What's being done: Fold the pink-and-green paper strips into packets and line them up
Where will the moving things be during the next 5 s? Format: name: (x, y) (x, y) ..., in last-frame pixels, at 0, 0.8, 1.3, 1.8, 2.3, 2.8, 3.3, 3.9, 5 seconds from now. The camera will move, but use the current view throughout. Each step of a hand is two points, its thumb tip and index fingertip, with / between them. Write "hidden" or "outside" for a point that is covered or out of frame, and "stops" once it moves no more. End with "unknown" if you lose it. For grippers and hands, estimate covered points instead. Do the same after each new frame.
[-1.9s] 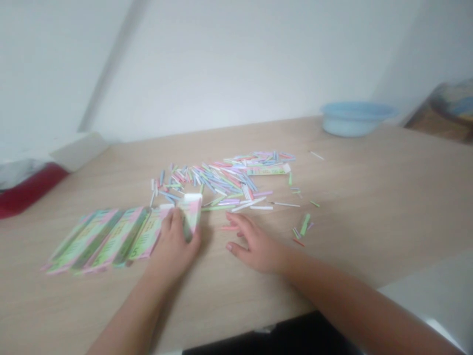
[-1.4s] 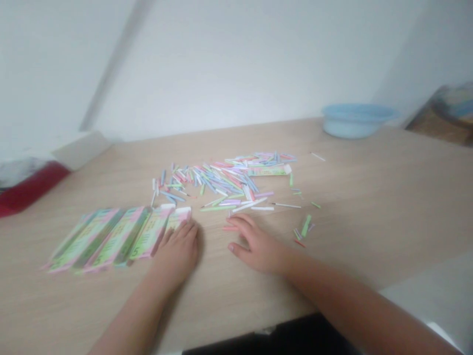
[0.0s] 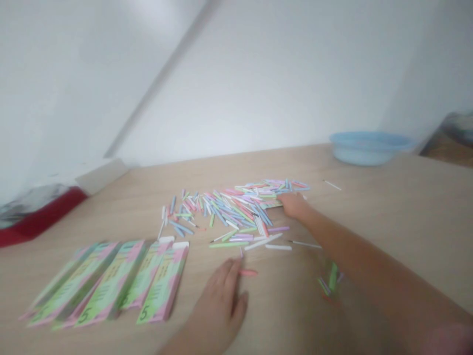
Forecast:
pink-and-green paper packet: (275, 202) (251, 324) (227, 277) (231, 278) (233, 281) (235, 286) (235, 286) (234, 284) (233, 278)
left hand: (241, 295)/(241, 259) (264, 332)/(267, 306) (227, 263)/(243, 266) (227, 258)/(254, 274) (227, 261)/(256, 270) (226, 261)/(257, 281) (223, 258)/(254, 274) (223, 259)/(249, 273) (241, 271)/(249, 282)

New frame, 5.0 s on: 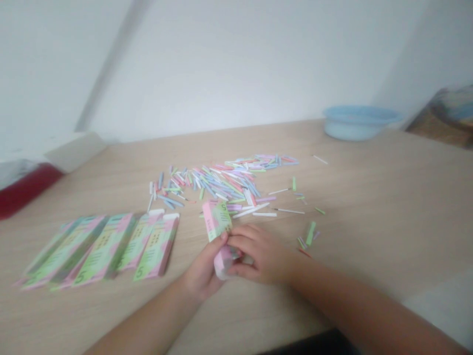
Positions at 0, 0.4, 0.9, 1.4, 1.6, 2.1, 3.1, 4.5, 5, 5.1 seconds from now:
pink-and-green paper packet: (220, 236) (217, 233) (212, 231) (211, 232) (211, 232) (211, 231) (207, 229) (214, 232) (210, 231) (210, 231)
left hand: (229, 233)/(237, 241) (224, 229)/(234, 233) (215, 224)/(233, 226) (216, 223)/(233, 230) (215, 223)/(233, 232) (217, 223)/(235, 231) (213, 222)/(226, 225) (220, 225)/(236, 230) (214, 225)/(230, 226) (214, 226)/(230, 226)
right hand: (229, 275)/(224, 249) (232, 265)/(230, 253) (232, 258)/(224, 253) (226, 264)/(224, 255) (227, 265)/(223, 255) (226, 267)/(223, 258) (232, 258)/(232, 248) (229, 268)/(222, 255) (232, 254)/(226, 246) (231, 255)/(225, 245)

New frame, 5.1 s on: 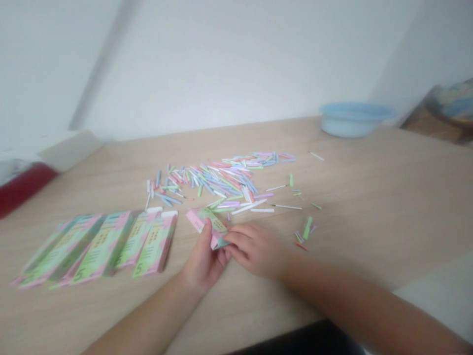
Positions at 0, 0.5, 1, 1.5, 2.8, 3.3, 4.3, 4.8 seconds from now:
pink-and-green paper packet: (208, 227) (208, 227) (210, 226) (208, 226) (210, 226) (208, 225) (209, 215) (227, 222)
left hand: (212, 222)/(229, 222) (211, 221)/(227, 222) (212, 221)/(227, 222) (213, 221)/(227, 224) (215, 220)/(228, 226) (216, 221)/(228, 226) (226, 225)/(230, 225) (232, 231)/(239, 232)
right hand: (229, 250)/(223, 240) (229, 251)/(222, 244) (229, 252)/(223, 246) (230, 248)/(225, 247) (228, 247)/(223, 246) (228, 248)/(225, 247) (230, 245)/(223, 240) (232, 261)/(226, 228)

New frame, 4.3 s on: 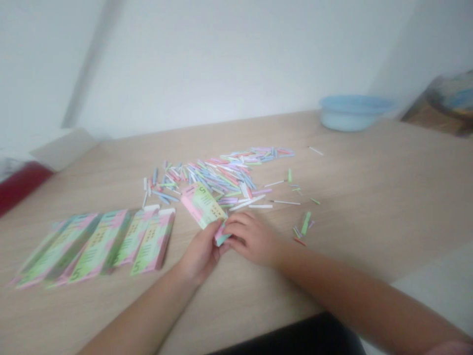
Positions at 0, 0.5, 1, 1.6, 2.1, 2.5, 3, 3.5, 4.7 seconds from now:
pink-and-green paper packet: (206, 212) (224, 218) (232, 207) (231, 207) (232, 208) (227, 219) (208, 232) (208, 235) (211, 235)
left hand: (224, 221)/(228, 221) (230, 227)/(237, 228) (234, 235)/(235, 227) (233, 232)/(234, 233) (235, 231)/(235, 233) (218, 220)/(230, 221) (201, 212)/(217, 215) (201, 214)/(220, 218) (204, 214)/(227, 218)
right hand: (228, 242)/(221, 237) (230, 257)/(223, 225) (234, 242)/(226, 215) (238, 239)/(227, 213) (242, 233)/(228, 215) (242, 235)/(229, 225) (228, 254)/(219, 246) (226, 256)/(218, 242) (226, 266)/(219, 243)

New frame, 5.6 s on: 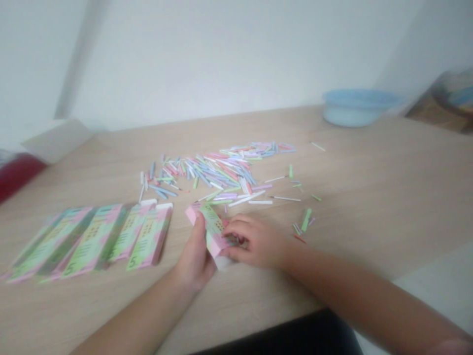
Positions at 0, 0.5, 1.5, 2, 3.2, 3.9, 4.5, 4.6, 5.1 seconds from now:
pink-and-green paper packet: (211, 233) (207, 230) (200, 226) (200, 226) (211, 229) (213, 224) (208, 225) (208, 226) (206, 219)
left hand: (204, 212)/(226, 215) (194, 210)/(217, 213) (190, 211)/(208, 212) (195, 211)/(212, 214) (203, 213)/(221, 214) (204, 212)/(220, 207) (197, 209)/(218, 209) (199, 210)/(219, 213) (220, 225)/(209, 217)
right hand: (222, 257)/(221, 237) (227, 262)/(232, 250) (226, 248)/(221, 245) (224, 246)/(216, 236) (226, 254)/(215, 241) (229, 252)/(218, 232) (229, 253)/(216, 228) (229, 254)/(216, 229) (227, 260)/(218, 231)

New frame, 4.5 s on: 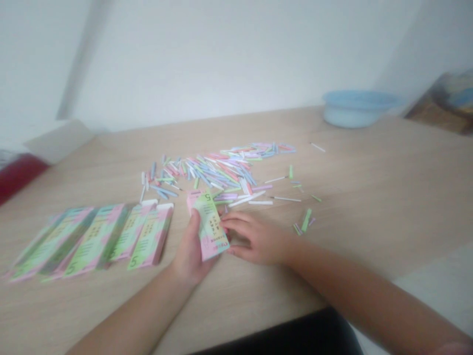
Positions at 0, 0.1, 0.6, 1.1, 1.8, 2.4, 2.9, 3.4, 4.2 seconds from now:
pink-and-green paper packet: (209, 225) (209, 226) (207, 219) (219, 227) (220, 226) (227, 222) (227, 226) (213, 219) (210, 219)
left hand: (198, 209)/(218, 209) (200, 209)/(220, 213) (221, 224)/(210, 217) (238, 240)/(219, 215) (240, 238)/(223, 218) (240, 241)/(227, 222) (241, 240)/(227, 217) (229, 224)/(222, 212) (212, 211)/(224, 212)
right hand: (230, 253)/(217, 228) (230, 254)/(217, 229) (228, 259)/(218, 230) (234, 253)/(225, 239) (236, 249)/(230, 240) (232, 240)/(225, 229) (233, 249)/(223, 244) (227, 261)/(221, 233) (227, 257)/(219, 234)

